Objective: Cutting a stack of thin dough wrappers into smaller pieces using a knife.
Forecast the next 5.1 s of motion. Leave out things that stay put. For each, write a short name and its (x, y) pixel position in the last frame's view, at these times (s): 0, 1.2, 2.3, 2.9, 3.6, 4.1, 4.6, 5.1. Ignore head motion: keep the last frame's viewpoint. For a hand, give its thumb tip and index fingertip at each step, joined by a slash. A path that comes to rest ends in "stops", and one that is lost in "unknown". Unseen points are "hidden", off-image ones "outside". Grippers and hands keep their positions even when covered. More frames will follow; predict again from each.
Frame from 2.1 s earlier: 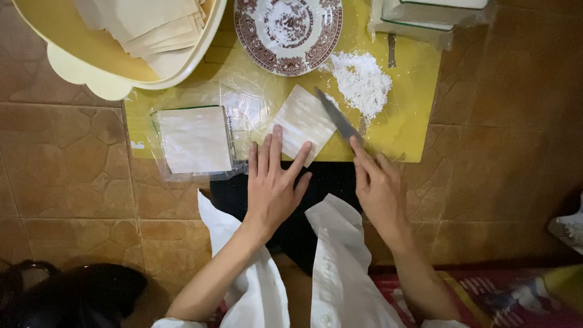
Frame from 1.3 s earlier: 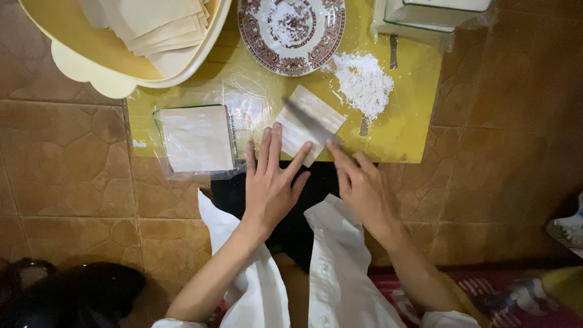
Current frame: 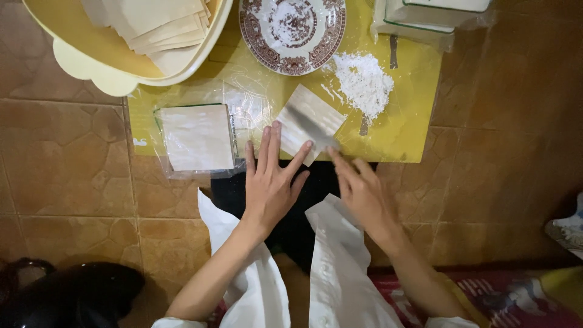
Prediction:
kitchen knife: (324, 139) (336, 140) (326, 142) (321, 142) (328, 136) (315, 142) (312, 141) (332, 130)
left hand: (307, 170)/(312, 141) (306, 170)/(313, 141) (305, 164)/(292, 137) (311, 170)/(304, 138) (310, 169)/(304, 138) (306, 169)/(297, 136) (306, 171)/(295, 142) (304, 170)/(296, 141)
right hand: (340, 174)/(325, 152) (349, 168)/(338, 146) (343, 173)/(330, 149) (337, 174)/(325, 153) (341, 166)/(330, 145) (329, 174)/(317, 151) (325, 172)/(314, 149) (341, 162)/(332, 139)

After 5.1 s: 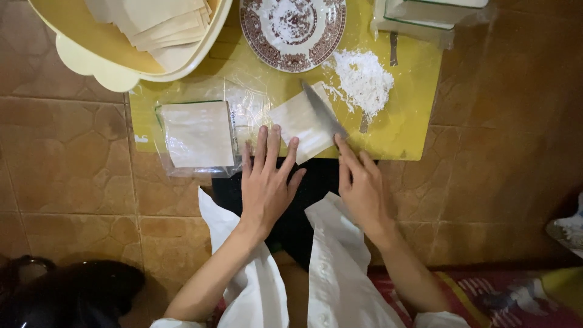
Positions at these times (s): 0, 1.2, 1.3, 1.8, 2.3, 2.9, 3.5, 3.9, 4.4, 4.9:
kitchen knife: (333, 128) (332, 141) (334, 138) (320, 141) (327, 136) (351, 125) (322, 140) (329, 136) (350, 127) (322, 146)
left hand: (306, 167)/(297, 139) (303, 163)/(288, 136) (301, 157)/(291, 132) (307, 168)/(301, 138) (308, 169)/(303, 138) (308, 169)/(304, 137) (314, 169)/(308, 138) (312, 169)/(308, 139) (310, 169)/(309, 139) (298, 158)/(289, 136)
right hand: (342, 160)/(333, 137) (345, 171)/(334, 150) (345, 168)/(337, 147) (334, 170)/(324, 150) (339, 168)/(329, 147) (362, 159)/(353, 134) (337, 172)/(326, 150) (339, 168)/(330, 146) (358, 158)/(351, 134) (337, 176)/(326, 154)

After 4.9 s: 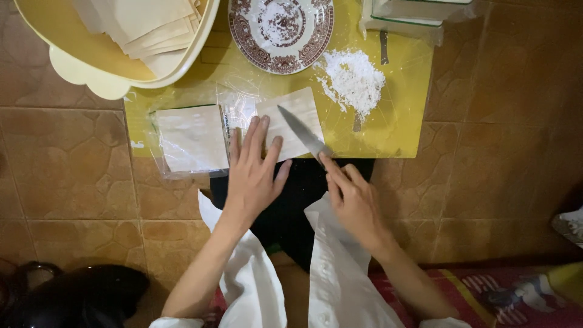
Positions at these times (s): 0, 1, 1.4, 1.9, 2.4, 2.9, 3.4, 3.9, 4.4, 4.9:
kitchen knife: (315, 146) (316, 139) (318, 136) (344, 122) (306, 147) (318, 136) (331, 130) (346, 127) (313, 144) (315, 130)
left hand: (291, 159)/(281, 137) (298, 169)/(296, 139) (297, 169)/(295, 140) (298, 169)/(295, 140) (294, 173)/(294, 148) (295, 175)/(294, 151) (294, 174)/(294, 152) (294, 174)/(296, 150) (288, 158)/(276, 136) (289, 160)/(276, 142)
right hand: (330, 176)/(318, 154) (330, 169)/(320, 148) (332, 168)/(320, 147) (353, 153)/(345, 130) (324, 175)/(311, 155) (331, 166)/(321, 144) (343, 161)/(335, 138) (353, 160)/(347, 135) (328, 175)/(318, 151) (327, 165)/(318, 140)

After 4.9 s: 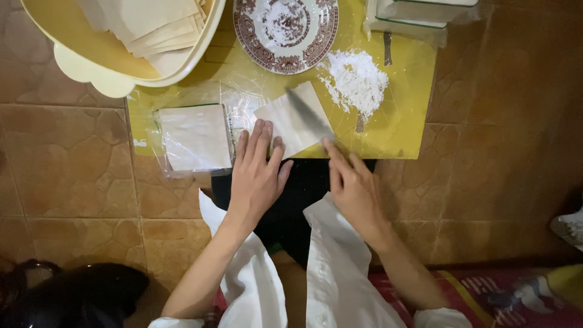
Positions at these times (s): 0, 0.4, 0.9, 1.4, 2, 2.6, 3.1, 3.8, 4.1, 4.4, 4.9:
kitchen knife: (321, 130) (325, 126) (295, 140) (311, 133) (345, 126) (325, 140) (328, 137) (335, 133) (322, 135) (326, 127) (339, 122)
left hand: (293, 159)/(281, 141) (292, 161)/(281, 142) (292, 169)/(285, 144) (293, 169)/(287, 142) (297, 168)/(290, 139) (294, 163)/(287, 138) (310, 171)/(305, 144) (307, 170)/(306, 143) (304, 169)/(306, 144) stops
right hand: (331, 165)/(324, 140) (336, 160)/(329, 134) (311, 173)/(298, 149) (323, 167)/(314, 141) (353, 158)/(347, 132) (336, 173)/(330, 148) (341, 170)/(331, 147) (349, 166)/(340, 141) (335, 170)/(325, 144) (335, 161)/(328, 137) (347, 155)/(341, 128)

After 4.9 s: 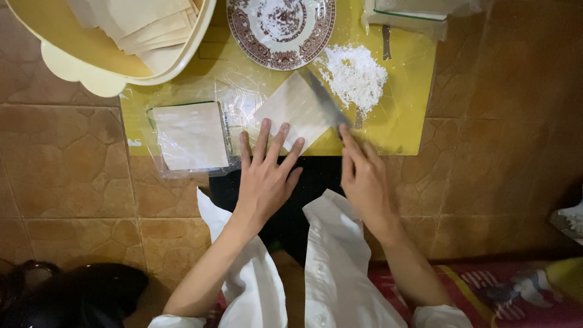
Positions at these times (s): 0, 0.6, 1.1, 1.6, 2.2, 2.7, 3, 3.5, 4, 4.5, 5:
kitchen knife: (337, 118) (331, 129) (343, 125) (313, 138) (321, 129) (350, 123) (310, 143) (312, 142) (334, 126) (349, 117) (345, 120)
square dough wrapper: (294, 113) (294, 112) (292, 112) (294, 116) (296, 115) (292, 117) (290, 117) (290, 117) (291, 117) (289, 116) (294, 129)
left hand: (300, 168)/(303, 143) (308, 165)/(310, 136) (306, 165)/(310, 135) (308, 165)/(305, 140) (303, 168)/(304, 142) (308, 171)/(309, 140) (291, 167)/(293, 145) (290, 172)/(294, 148) (289, 172)/(294, 147) (282, 157)/(292, 137) (286, 155)/(293, 149)
right hand: (346, 152)/(339, 125) (345, 164)/(335, 140) (353, 159)/(346, 135) (333, 171)/(321, 151) (336, 164)/(324, 141) (361, 156)/(353, 129) (327, 178)/(319, 153) (327, 176)/(317, 151) (345, 159)/(338, 135) (358, 151)/(351, 126) (355, 150)/(351, 128)

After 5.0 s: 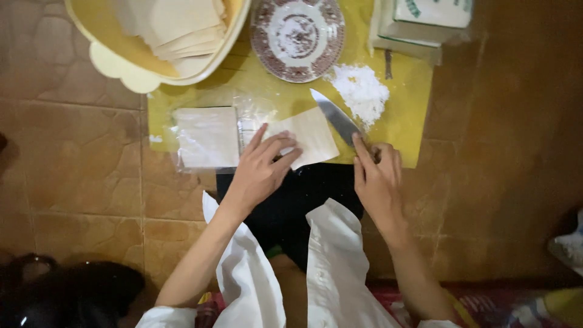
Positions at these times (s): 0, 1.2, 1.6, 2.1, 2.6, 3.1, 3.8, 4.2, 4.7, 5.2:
kitchen knife: (350, 132) (355, 130) (355, 130) (355, 130) (352, 127) (349, 124) (365, 142) (329, 148) (319, 146) (321, 146)
square dough wrapper: (302, 138) (183, 23) stops
square dough wrapper: hidden (212, 135) (212, 135) (216, 136) (280, 118) (296, 131) (304, 131) (302, 126) stops
left hand: (294, 158)/(301, 153) (137, 24)/outside (192, 122)/(196, 109) (203, 141)/(198, 115) (214, 135)/(185, 104) (289, 155)/(289, 141) (309, 160)/(298, 134) (300, 171)/(295, 144) (303, 168)/(303, 143) (302, 168)/(303, 143)
right hand: (358, 157)/(356, 137) outside (236, 112)/(236, 106) (229, 117)/(232, 115) (296, 103)/(295, 94) (342, 134)/(353, 116) (371, 165)/(374, 142) (345, 172)/(341, 150) (330, 170)/(320, 149) (335, 172)/(326, 151)

